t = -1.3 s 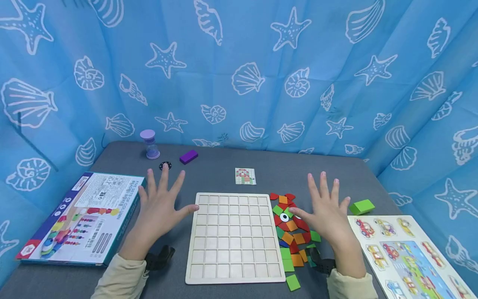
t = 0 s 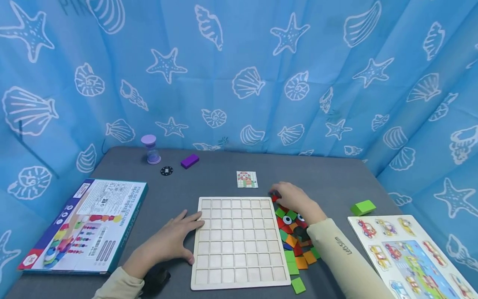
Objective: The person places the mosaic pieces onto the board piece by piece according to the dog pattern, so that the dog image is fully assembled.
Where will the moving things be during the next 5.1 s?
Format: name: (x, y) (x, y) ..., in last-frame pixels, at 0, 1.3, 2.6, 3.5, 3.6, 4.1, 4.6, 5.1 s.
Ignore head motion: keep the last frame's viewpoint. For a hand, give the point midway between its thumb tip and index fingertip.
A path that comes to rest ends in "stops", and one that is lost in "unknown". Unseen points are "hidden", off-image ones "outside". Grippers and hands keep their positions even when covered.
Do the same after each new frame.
red quarter-circle tile: (274, 199) (276, 192) (217, 203) stops
orange square tile: (285, 202) (285, 202) (285, 202) (284, 200) (285, 200) (250, 196) (227, 201) (226, 203)
right hand: (277, 198) (279, 193) (224, 205) (287, 201) (286, 202) (252, 200) (228, 204) (240, 198)

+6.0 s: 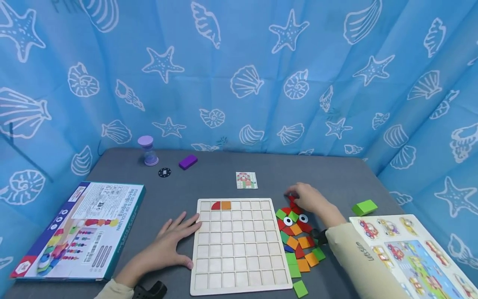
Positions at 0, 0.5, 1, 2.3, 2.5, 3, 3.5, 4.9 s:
red quarter-circle tile: (291, 199) (292, 196) (243, 200) (235, 205) stops
red quarter-circle tile: (286, 209) (286, 209) hidden hidden hidden (287, 206) (287, 204) (204, 214)
right hand: (293, 199) (292, 199) (245, 203) (251, 200) (276, 201) (290, 209) (291, 207) (208, 217)

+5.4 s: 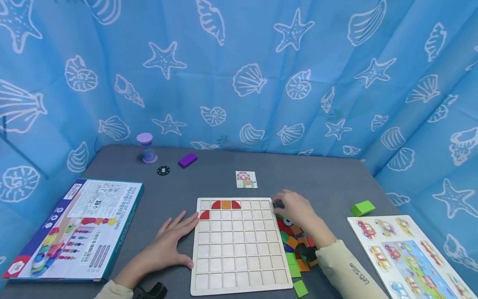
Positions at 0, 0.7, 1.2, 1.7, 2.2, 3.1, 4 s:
green square tile: (273, 209) (262, 203) (206, 220) (203, 224) stops
right hand: (273, 209) (262, 208) (208, 223) (206, 227) (258, 214) (304, 208) (299, 205)

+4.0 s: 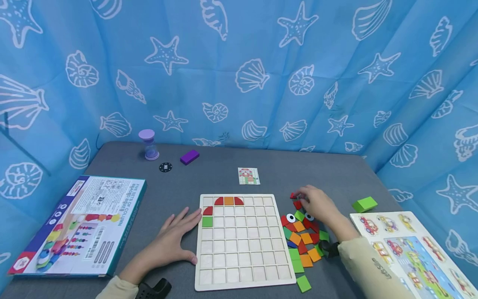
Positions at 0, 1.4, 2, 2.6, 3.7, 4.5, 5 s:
red quarter-circle tile: (297, 204) (299, 201) (227, 217) (208, 228) (206, 232) stops
right hand: (301, 202) (301, 205) (233, 218) (213, 229) (216, 232) (294, 217) (294, 217)

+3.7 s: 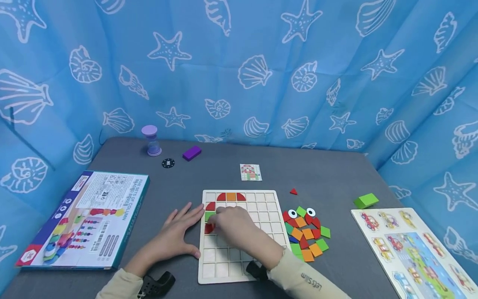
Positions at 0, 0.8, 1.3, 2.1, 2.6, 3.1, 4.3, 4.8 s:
round eye tile: (292, 213) (292, 213) (293, 211) (229, 205) (221, 206) stops
small red triangle tile: (294, 192) (294, 192) (294, 192) (294, 192) (294, 192) hidden (247, 199) (231, 205)
right hand: (219, 227) (296, 213) (296, 214) (234, 206) (225, 206) (272, 195) (250, 201) (235, 209)

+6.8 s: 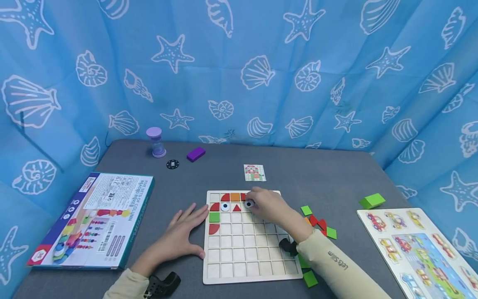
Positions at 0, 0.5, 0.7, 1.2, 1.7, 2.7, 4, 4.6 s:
red quarter-circle tile: (290, 216) (290, 216) (290, 216) (290, 216) (290, 215) (294, 212) (226, 216) (227, 216)
right hand: (252, 206) (248, 208) (254, 206) (299, 215) (292, 217) (296, 212) (232, 217) (280, 215)

